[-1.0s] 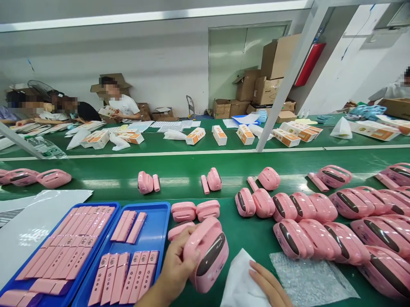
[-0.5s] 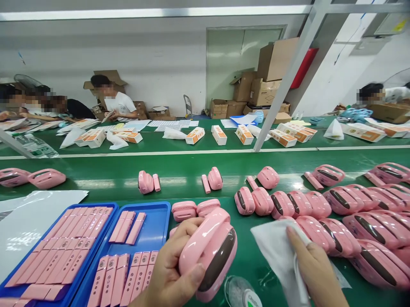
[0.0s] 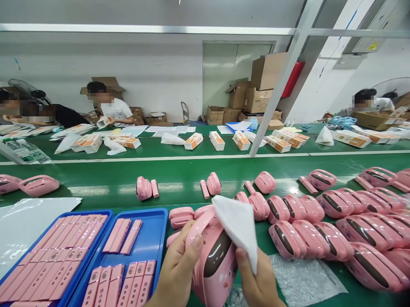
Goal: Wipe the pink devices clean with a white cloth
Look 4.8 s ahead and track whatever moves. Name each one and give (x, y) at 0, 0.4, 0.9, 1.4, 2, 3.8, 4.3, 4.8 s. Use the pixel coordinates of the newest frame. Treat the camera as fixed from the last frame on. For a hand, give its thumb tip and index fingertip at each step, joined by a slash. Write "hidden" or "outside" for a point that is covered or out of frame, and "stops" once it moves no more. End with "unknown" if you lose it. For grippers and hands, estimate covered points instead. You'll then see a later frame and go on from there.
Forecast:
white cloth: (238, 223) (222, 249) (247, 246) (250, 219) (235, 209) (251, 208) (242, 224) (279, 230)
pink speaker with handle: (213, 258) (197, 266) (216, 262) (216, 261) (210, 235) (209, 229) (238, 263) (263, 239)
left hand: (203, 234)/(210, 221) (197, 227)/(209, 223) (223, 281)/(219, 261) (204, 281)/(211, 268) (215, 267)/(197, 214) (211, 210)/(220, 216) (236, 242)/(235, 241) (208, 215)/(208, 205)
right hand: (233, 266)/(230, 234) (228, 284)/(221, 250) (238, 249)/(237, 261) (253, 216)/(247, 219) (234, 264)/(227, 222) (229, 247)/(231, 214) (239, 236)/(242, 240) (266, 228)/(271, 231)

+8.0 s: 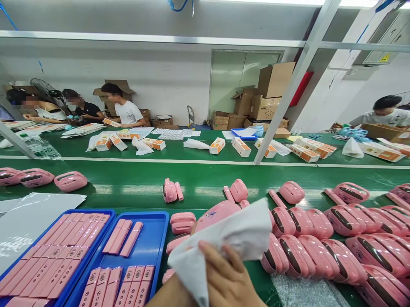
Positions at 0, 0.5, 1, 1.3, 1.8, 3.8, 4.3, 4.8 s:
white cloth: (221, 243) (230, 266) (260, 230) (278, 234) (264, 242) (240, 246) (243, 242) (247, 236)
pink speaker with handle: hidden hidden (239, 271) (260, 251) (248, 251) (243, 242) stops
pink speaker with handle: (170, 276) (170, 276) (170, 276) (170, 276) (184, 273) hidden hidden hidden
right hand: (206, 284)/(191, 267) (219, 276)/(220, 244) (253, 234)/(241, 227) (260, 231)/(255, 227) (248, 240)/(256, 253) (233, 261)/(216, 247) unknown

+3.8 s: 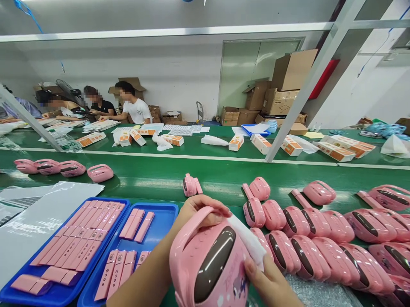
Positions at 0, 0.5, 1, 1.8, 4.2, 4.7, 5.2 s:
white cloth: (250, 240) (254, 236) (259, 230) (235, 253) (242, 200) hidden hidden
pink speaker with handle: hidden hidden hidden (205, 254) (188, 232) (190, 224) hidden
left hand: (226, 221)/(218, 211) (199, 223)/(218, 222) (191, 231)/(211, 226) (219, 301)/outside unknown

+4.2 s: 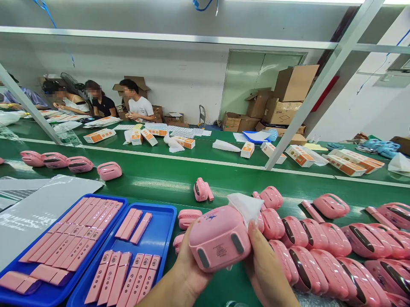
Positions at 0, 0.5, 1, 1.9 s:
white cloth: (247, 207) hidden hidden (336, 277)
pink speaker with handle: (219, 237) (227, 228) (236, 218) (288, 262)

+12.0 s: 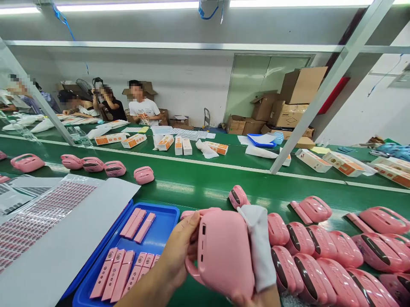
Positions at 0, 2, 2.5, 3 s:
white cloth: (259, 243) hidden hidden (283, 259)
pink speaker with handle: (223, 254) (225, 279) (226, 280) (231, 266)
left hand: (201, 213)/(210, 214) (240, 226)/(234, 230) (242, 233)/(243, 232) (237, 212)/(247, 197)

